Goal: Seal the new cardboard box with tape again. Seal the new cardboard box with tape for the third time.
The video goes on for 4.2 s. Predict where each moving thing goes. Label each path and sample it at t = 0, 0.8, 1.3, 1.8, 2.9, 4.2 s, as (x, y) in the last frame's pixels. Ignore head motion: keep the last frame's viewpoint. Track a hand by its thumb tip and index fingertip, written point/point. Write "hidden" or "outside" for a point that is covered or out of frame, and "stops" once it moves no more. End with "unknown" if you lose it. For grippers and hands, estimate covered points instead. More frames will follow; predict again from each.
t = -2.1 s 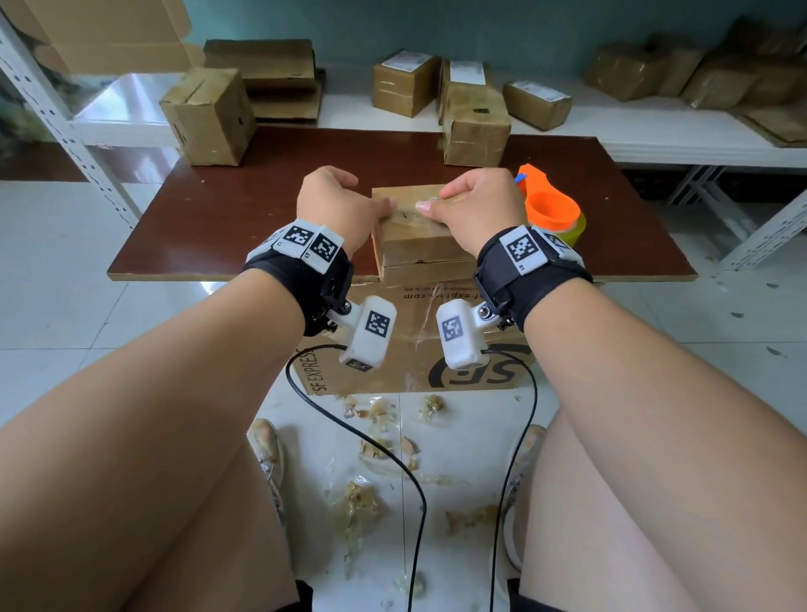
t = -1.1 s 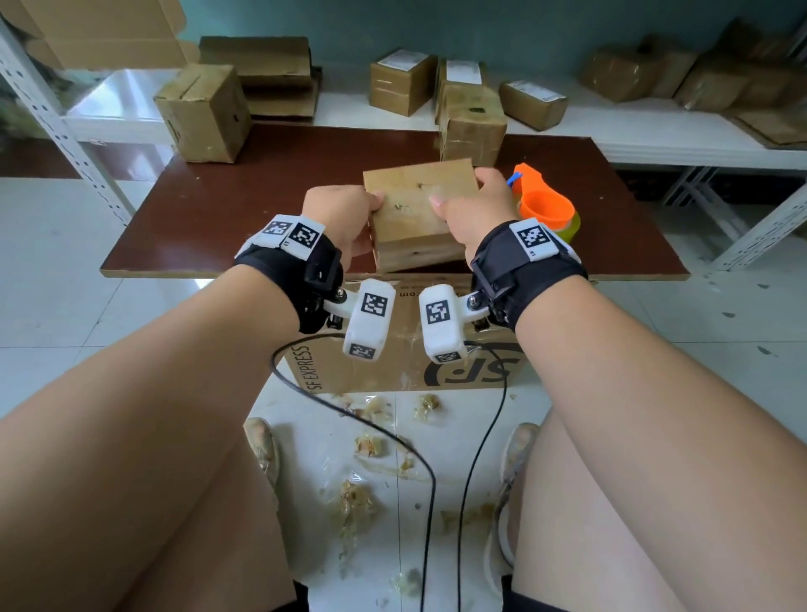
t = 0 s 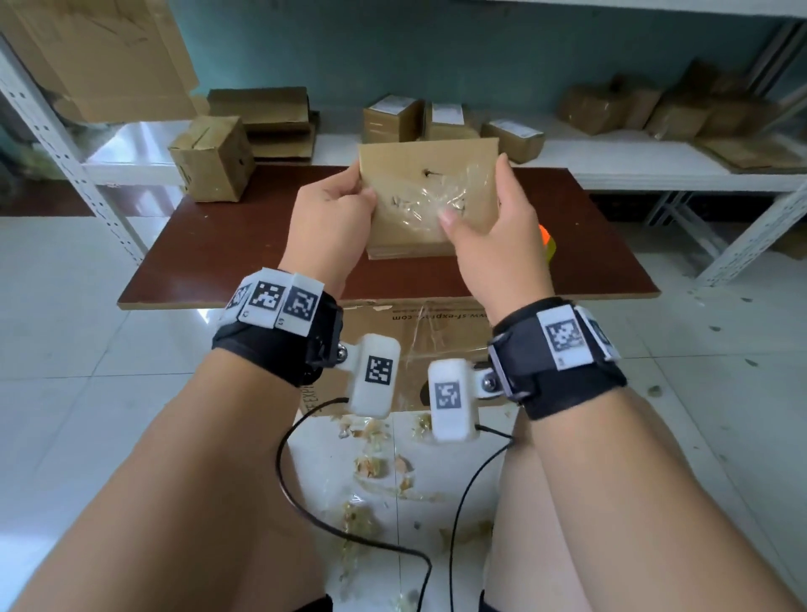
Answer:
small cardboard box: (426, 198) (430, 215) (435, 217) (404, 212) (391, 246) (399, 277)
orange and blue tape dispenser: (545, 240) (545, 240) (545, 240) (545, 240) (525, 227) (403, 189)
left hand: (366, 196)/(378, 162) (364, 201)/(385, 207) (380, 198)/(364, 192) (350, 189)/(357, 194) (352, 235)/(341, 241) (343, 179)/(388, 188)
right hand: (439, 207)/(505, 155) (420, 212)/(478, 165) (453, 187)/(480, 175) (407, 199)/(452, 180) (455, 223)/(482, 220) (448, 174)/(403, 179)

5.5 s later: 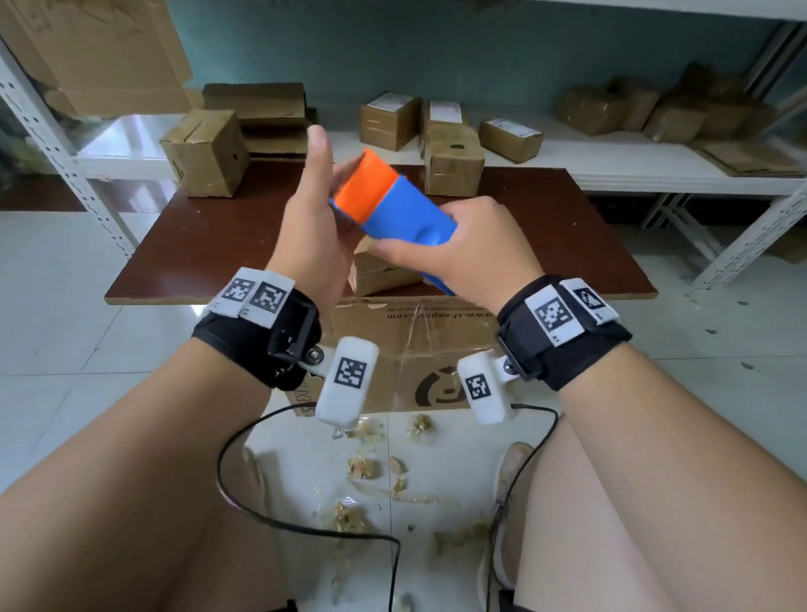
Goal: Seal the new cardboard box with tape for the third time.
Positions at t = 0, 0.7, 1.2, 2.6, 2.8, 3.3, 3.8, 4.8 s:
orange and blue tape dispenser: (401, 215) (397, 247) (400, 262) (422, 239) (415, 247) (403, 243) (397, 248) (406, 249)
left hand: (320, 140)/(375, 172) (359, 188)/(368, 217) (368, 211)/(372, 226) (329, 201)/(343, 182) (338, 236)/(330, 220) (337, 247)/(337, 239) (329, 212)/(331, 229) (363, 216)/(365, 216)
right hand: (375, 241)/(446, 264) (379, 283)/(463, 283) (378, 296)/(465, 294) (448, 184)/(401, 208) (439, 193)/(396, 210) (403, 269)/(406, 265) (394, 282)/(406, 276) (390, 277)/(419, 284)

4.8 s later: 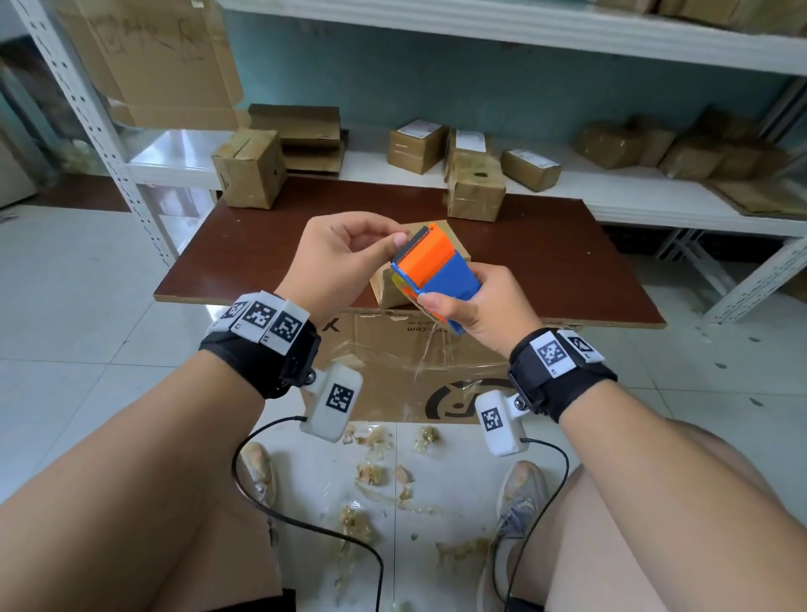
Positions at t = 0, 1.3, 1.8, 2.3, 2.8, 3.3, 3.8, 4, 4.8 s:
orange and blue tape dispenser: (435, 269) (407, 277) (411, 281) (424, 277) (413, 293) (408, 283) (406, 293) (416, 299) (455, 210)
strip of clear tape: hidden (356, 233) (349, 246) hidden hidden hidden (351, 260) (355, 257) hidden
left hand: (401, 238)/(401, 238) (362, 235)/(289, 195) (348, 227)/(321, 201) (386, 252)/(375, 210) (389, 254)/(374, 217) (382, 248)/(365, 211) (339, 239)/(321, 226) (354, 231)/(331, 214) (420, 192)/(404, 206)
right hand: (422, 293)/(444, 300) (392, 307)/(429, 303) (400, 314)/(432, 308) (410, 306)/(451, 307) (398, 320)/(423, 300) (388, 313)/(431, 315) (396, 305)/(442, 325) (400, 313)/(463, 328) (419, 226)/(477, 253)

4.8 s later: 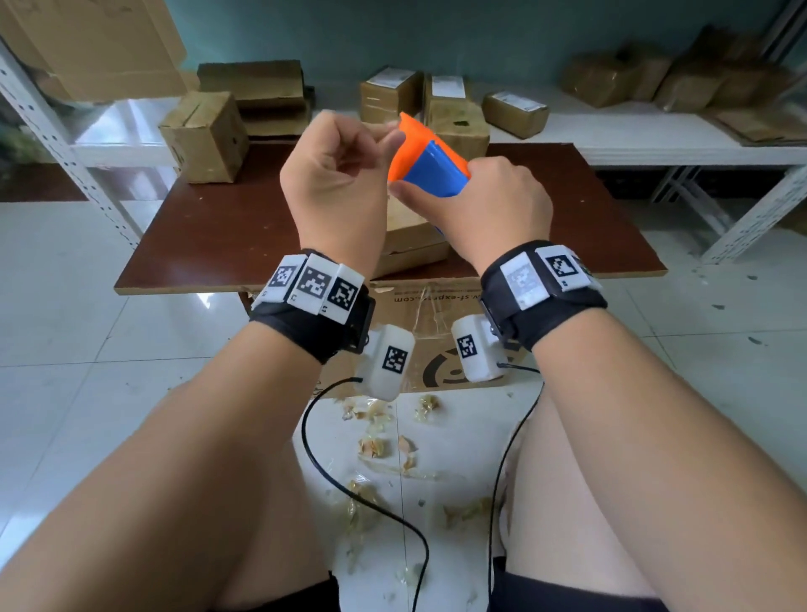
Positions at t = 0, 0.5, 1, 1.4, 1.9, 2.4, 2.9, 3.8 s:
orange and blue tape dispenser: (427, 160) (435, 148) (488, 189) (506, 217) stops
strip of clear tape: hidden hidden (397, 150) (397, 163) (385, 193) (440, 167) (400, 183) (354, 168)
small cardboard box: (410, 235) (410, 235) (410, 235) (410, 235) (410, 235) (397, 224) (393, 235) (393, 235)
left hand: (386, 143)/(369, 161) (405, 129)/(376, 155) (395, 159)/(376, 155) (396, 184)/(385, 160) (383, 190)/(356, 160) (367, 200)/(330, 171) (381, 167)/(378, 179) (337, 159)/(341, 171)
right hand: (389, 184)/(460, 211) (402, 167)/(463, 199) (470, 203)/(504, 210) (419, 141)/(410, 176) (399, 199)/(407, 199) (441, 183)/(458, 173) (410, 195)/(421, 180) (373, 166)/(380, 173)

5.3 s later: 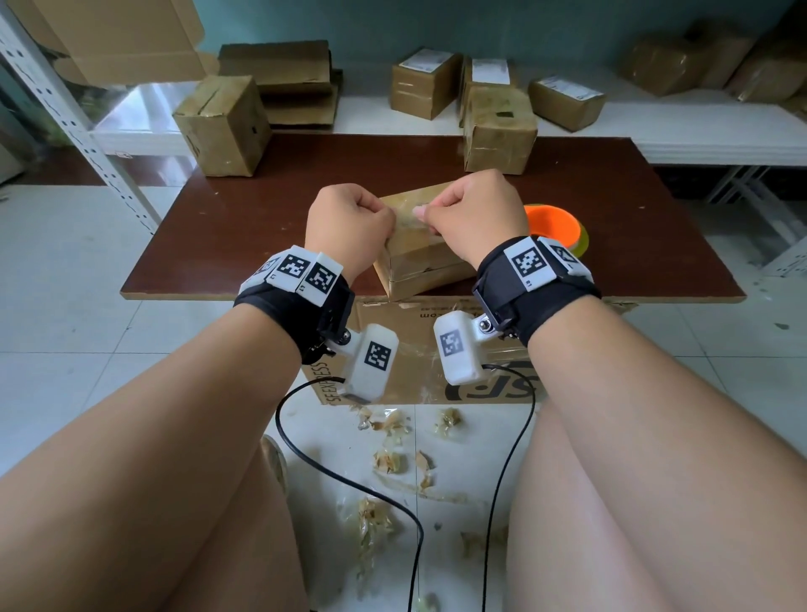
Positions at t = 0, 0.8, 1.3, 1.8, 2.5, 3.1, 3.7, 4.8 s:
strip of clear tape: (405, 212) (408, 211) (411, 209) (412, 207) (410, 209) (426, 186) (415, 190) (406, 200)
left hand: (380, 219)/(390, 226) (384, 213)/(392, 221) (387, 215)/(395, 220) (392, 210)/(397, 213) (386, 207)/(392, 216) (406, 180)/(405, 192) (394, 183)/(392, 194) (379, 202)/(374, 191)
right hand: (418, 205)/(431, 226) (423, 203)/(433, 226) (424, 204)/(434, 223) (428, 205)/(434, 223) (424, 202)/(434, 220) (440, 186)/(445, 208) (433, 188)/(438, 209) (415, 196)/(421, 206)

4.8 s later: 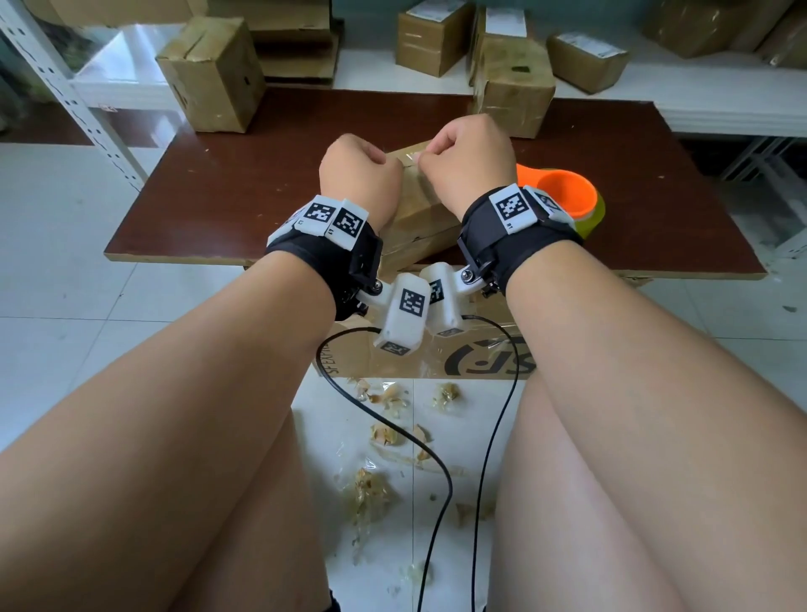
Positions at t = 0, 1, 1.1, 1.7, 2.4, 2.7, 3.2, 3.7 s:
strip of clear tape: (411, 159) (411, 128) (408, 102) (416, 83) hidden hidden hidden hidden
small cardboard box: (416, 208) (383, 115) (377, 106) (387, 100) (404, 128) (420, 136) (404, 136) (381, 102)
left hand: (382, 160)/(376, 148) (387, 70)/(311, 111) (357, 68)/(328, 114) (380, 87)/(338, 86) (421, 135)/(308, 57) (447, 197)/(337, 70) (405, 135)/(337, 88) (344, 80)/(335, 68)
right hand: (421, 154)/(428, 166) (449, 65)/(450, 57) (404, 93)/(435, 40) (413, 106)/(456, 54) (480, 58)/(471, 109) (443, 79)/(473, 130) (475, 85)/(494, 151) (427, 76)/(440, 72)

